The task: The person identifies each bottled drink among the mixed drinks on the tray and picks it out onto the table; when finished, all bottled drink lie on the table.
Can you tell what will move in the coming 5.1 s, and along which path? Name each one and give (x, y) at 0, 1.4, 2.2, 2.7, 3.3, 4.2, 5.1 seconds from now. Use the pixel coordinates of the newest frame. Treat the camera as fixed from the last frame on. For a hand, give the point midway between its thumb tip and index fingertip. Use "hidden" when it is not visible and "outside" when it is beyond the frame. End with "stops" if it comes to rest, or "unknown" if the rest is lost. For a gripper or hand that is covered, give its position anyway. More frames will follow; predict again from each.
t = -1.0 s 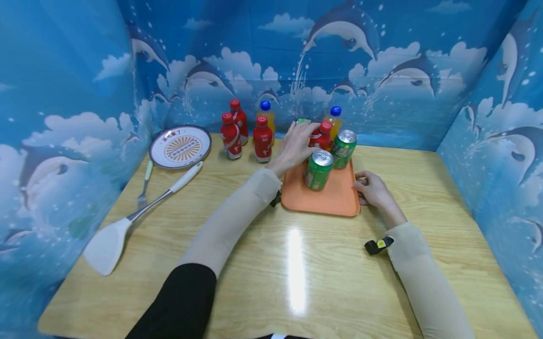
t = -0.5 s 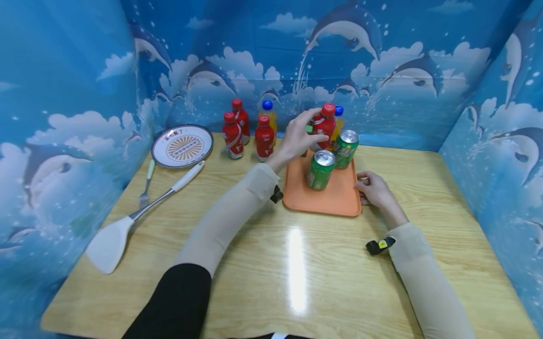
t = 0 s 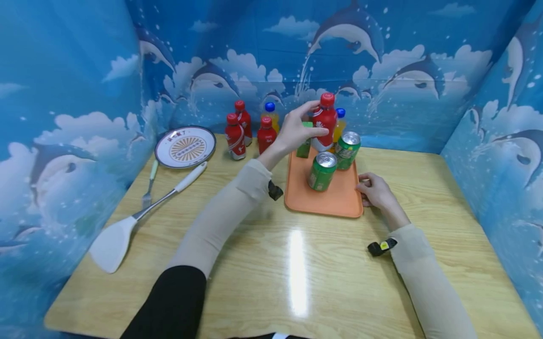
red drink bottle: (324, 123) (277, 143) (242, 151) (232, 152) stops
left hand: (325, 114) (277, 136) (240, 145) (230, 144) (227, 146) (229, 146) (288, 117)

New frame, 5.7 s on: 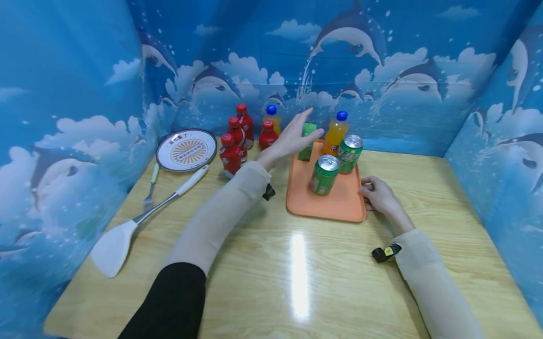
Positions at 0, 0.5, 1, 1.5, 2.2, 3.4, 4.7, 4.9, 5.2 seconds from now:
orange soda bottle with blue cap: (335, 136) (335, 136) (335, 136) (335, 136) (334, 136) (335, 108) (289, 141) (280, 147) (271, 155)
left hand: (318, 118) (325, 120) (336, 124) (339, 125) (339, 124) (339, 91) (289, 127) (281, 134) (271, 143)

